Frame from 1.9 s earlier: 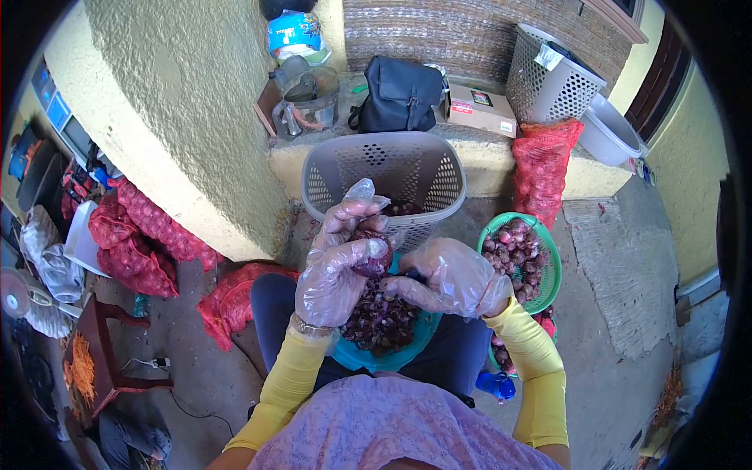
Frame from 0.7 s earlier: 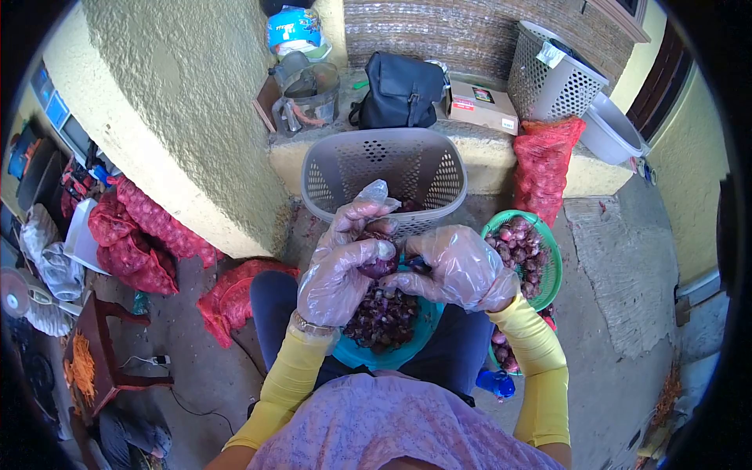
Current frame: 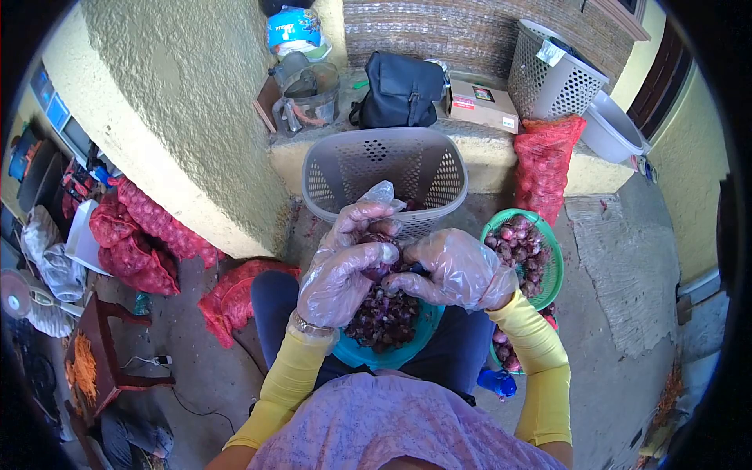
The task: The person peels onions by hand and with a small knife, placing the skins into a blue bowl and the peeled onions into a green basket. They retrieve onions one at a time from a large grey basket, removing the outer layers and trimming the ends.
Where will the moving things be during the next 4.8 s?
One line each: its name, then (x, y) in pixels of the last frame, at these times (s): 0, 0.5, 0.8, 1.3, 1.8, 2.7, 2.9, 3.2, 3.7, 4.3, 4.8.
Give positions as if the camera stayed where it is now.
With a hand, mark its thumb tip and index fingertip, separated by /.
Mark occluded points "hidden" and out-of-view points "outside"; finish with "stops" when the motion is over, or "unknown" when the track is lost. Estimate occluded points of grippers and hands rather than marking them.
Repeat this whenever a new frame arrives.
red onion: (378, 256) (380, 256) (381, 256) (383, 256) (386, 254) (387, 251) (383, 248) (382, 248) (378, 242) stops
small blue-handled knife: (411, 267) (413, 261) (414, 261) (411, 267) (414, 264) (415, 262) (420, 253) (416, 257) (417, 263) (408, 251) (409, 254)
left hand: (377, 254)/(381, 206) (373, 252)/(376, 206) (373, 251)/(378, 206) (375, 248)/(382, 205) (377, 246)/(383, 204) (373, 237)/(382, 201) (366, 230)/(377, 203) (367, 232)/(377, 206) (357, 224)/(370, 206) (359, 230)/(360, 204) (359, 230)/(359, 203)
right hand: (391, 291)/(411, 270) (393, 289)/(410, 256) (392, 291)/(412, 258) (393, 291)/(412, 263) (395, 288)/(412, 254) (398, 288)/(419, 257) (396, 279)/(412, 242) (395, 281)/(409, 250) (393, 287)/(409, 258) (385, 272)/(389, 241) (386, 271)/(396, 253)

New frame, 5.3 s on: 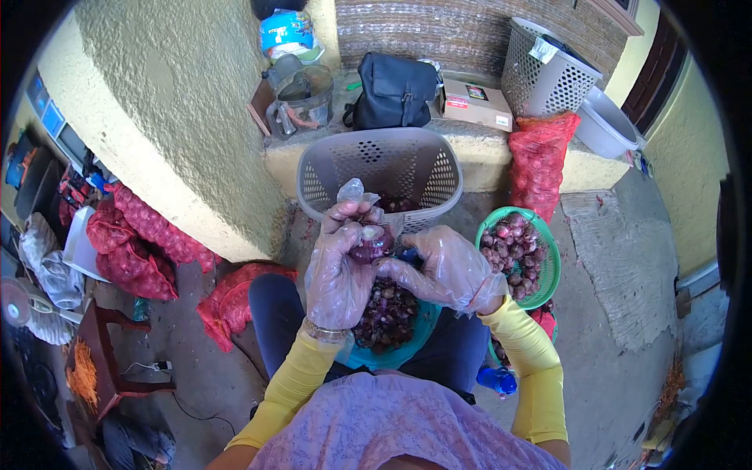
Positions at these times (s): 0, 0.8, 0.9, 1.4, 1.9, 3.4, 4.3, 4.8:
red onion: (371, 242) (367, 240) (373, 243) (365, 233) (357, 244) (364, 247) (357, 219) (357, 224)
small blue-handled knife: (405, 253) (411, 256) (410, 246) (426, 235) (405, 246) (405, 243) (402, 257) (405, 235)
left hand: (353, 232)/(353, 205) (336, 219)/(357, 200) (352, 227)/(369, 203) (380, 256)/(358, 201) (371, 262)/(361, 224) (377, 271)/(374, 218) (362, 238)/(356, 196) (352, 223)/(357, 201)
right hand: (381, 272)/(394, 252) (385, 278)/(402, 258) (388, 269)/(397, 244) (396, 250)/(402, 236) (372, 262)/(383, 241) (382, 249)/(385, 249) (380, 268)/(401, 267) (378, 246)/(385, 223)

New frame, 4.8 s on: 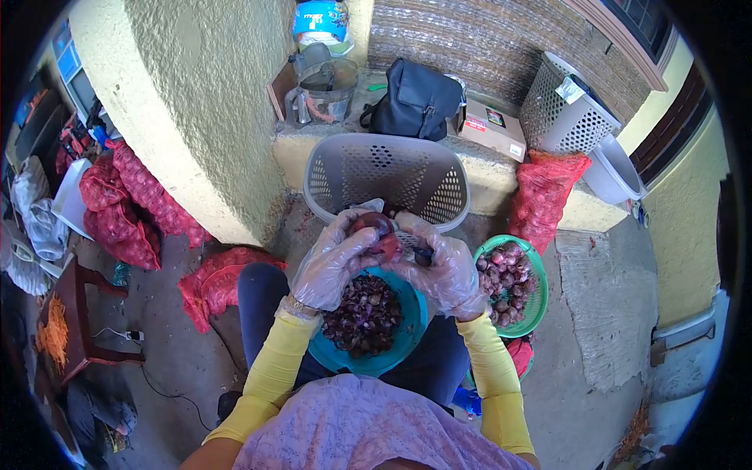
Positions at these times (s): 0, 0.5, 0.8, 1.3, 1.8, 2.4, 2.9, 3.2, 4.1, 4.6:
red onion: (372, 233) (360, 217) (360, 220) (368, 228) (366, 220) (369, 224) (374, 233) (360, 229) (375, 230) (376, 230)
small blue-handled knife: (421, 253) (403, 271) (402, 255) (411, 231) (419, 225) (415, 227) (417, 216) (415, 228) stops
left hand: (369, 232)/(375, 209) (350, 214)/(359, 195) (343, 215)/(360, 199) (362, 226)/(371, 206) (356, 223)/(364, 202) (372, 243)/(373, 209) (378, 254)/(379, 215) (352, 224)/(363, 203) (360, 217)/(380, 204) (360, 218)/(378, 203)
right hand: (391, 259)/(402, 238) (392, 275)/(393, 265) (391, 271)/(396, 251) (391, 232)/(394, 222) (408, 229)/(406, 216) (387, 233)/(391, 215) (398, 219)/(404, 215) (389, 236)/(401, 227) (386, 244)/(397, 233) (387, 247)/(406, 232)

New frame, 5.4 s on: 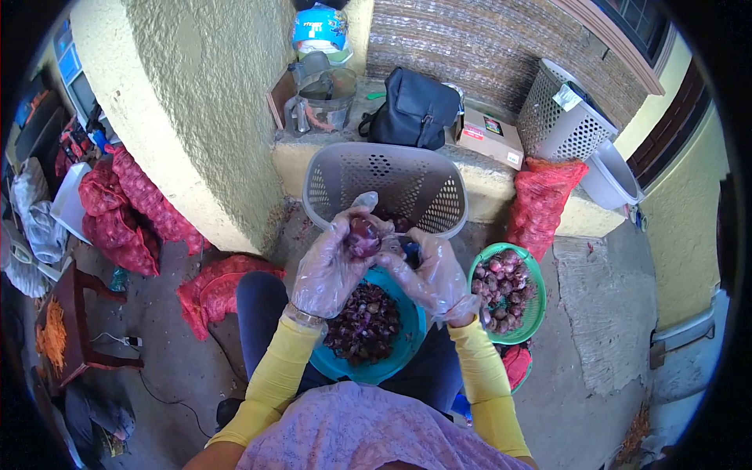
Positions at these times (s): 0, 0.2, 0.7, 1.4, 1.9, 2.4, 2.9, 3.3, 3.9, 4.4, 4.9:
small blue-handled knife: (409, 249) (400, 250) (398, 254) (397, 272) (400, 253) (399, 272) (396, 255) (397, 268) (399, 244) (406, 242) (400, 248)
left hand: (341, 218)/(371, 207) (339, 218)/(373, 211) (346, 222)/(375, 218) (349, 222)/(372, 212) (360, 230)/(378, 213) (350, 229)/(367, 212) (359, 232)/(374, 212) (344, 222)/(361, 205) (347, 223)/(358, 202) (335, 222)/(352, 205) (354, 245)/(356, 210)
right hand: (380, 262)/(388, 235) (372, 261)/(379, 228) (374, 263)/(377, 231) (379, 282)/(382, 264) (373, 264)/(390, 242) (374, 283)/(395, 269) (372, 257)/(382, 244) (379, 276)/(391, 262) (374, 248)/(382, 237) (385, 246)/(389, 226) (370, 264)/(376, 222)

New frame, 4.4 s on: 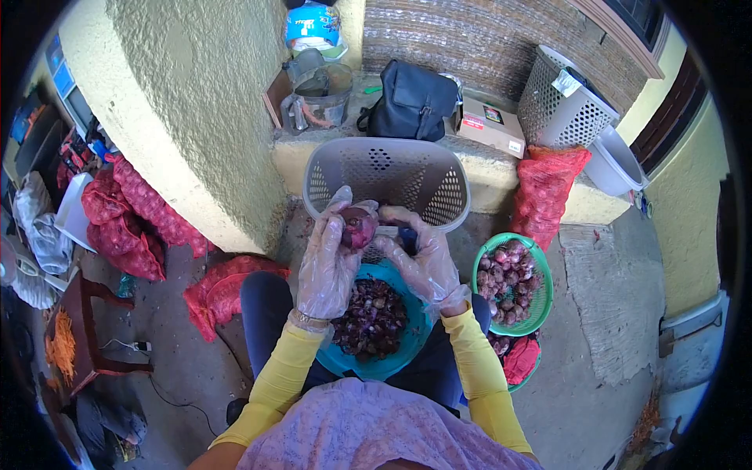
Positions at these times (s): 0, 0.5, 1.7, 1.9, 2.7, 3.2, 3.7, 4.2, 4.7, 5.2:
red onion: (356, 228) (360, 232) (341, 234) (342, 234) (359, 240) (367, 203) (377, 201) (379, 208) stops
small blue-handled knife: (405, 236) (398, 242) (422, 258) (407, 278) (406, 286) (401, 319) (415, 259) (417, 205) (418, 209) (420, 212)
left hand: (331, 219)/(348, 201) (351, 241)/(353, 205) (323, 220)/(345, 212) (316, 217)/(352, 213) (380, 258)/(364, 215) (362, 189)/(374, 185) (392, 216)/(388, 185) (391, 221)/(390, 197) (392, 230)/(395, 206) (390, 224)/(393, 196)
right hand: (384, 241)/(387, 220) (368, 260)/(373, 217) (400, 265)/(397, 259) (388, 288)/(388, 278) (388, 291)/(391, 282) (401, 282)/(392, 280) (407, 264)/(400, 261) (398, 209)/(396, 201) (401, 212)/(398, 208) (398, 214)/(394, 207)

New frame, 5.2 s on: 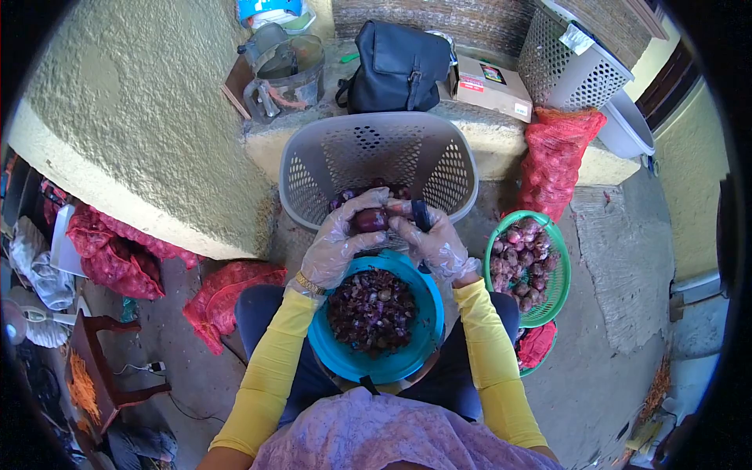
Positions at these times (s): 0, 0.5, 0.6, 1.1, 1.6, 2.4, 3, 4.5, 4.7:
small blue-handled knife: (421, 216) (417, 215) (420, 212) (418, 213) (416, 214) (417, 229) (551, 237) (410, 300) (404, 319)
red onion: hidden hidden hidden hidden hidden hidden hidden (386, 316) (372, 325)
left hand: (384, 239)/(384, 201) (385, 246)/(386, 211) (384, 245)/(385, 210) (384, 246)/(387, 211) (384, 246)/(385, 209) (368, 221)/(365, 196) (369, 219)/(374, 208) (394, 348)/(397, 298) (386, 338)/(378, 294)
right hand: (393, 222)/(388, 212) (387, 223)/(386, 209) (390, 225)/(389, 215) (388, 226)/(389, 218) (385, 225)/(387, 219) (406, 192)/(393, 205) (544, 229)/(549, 229) (384, 317)/(390, 298) (378, 330)/(380, 315)

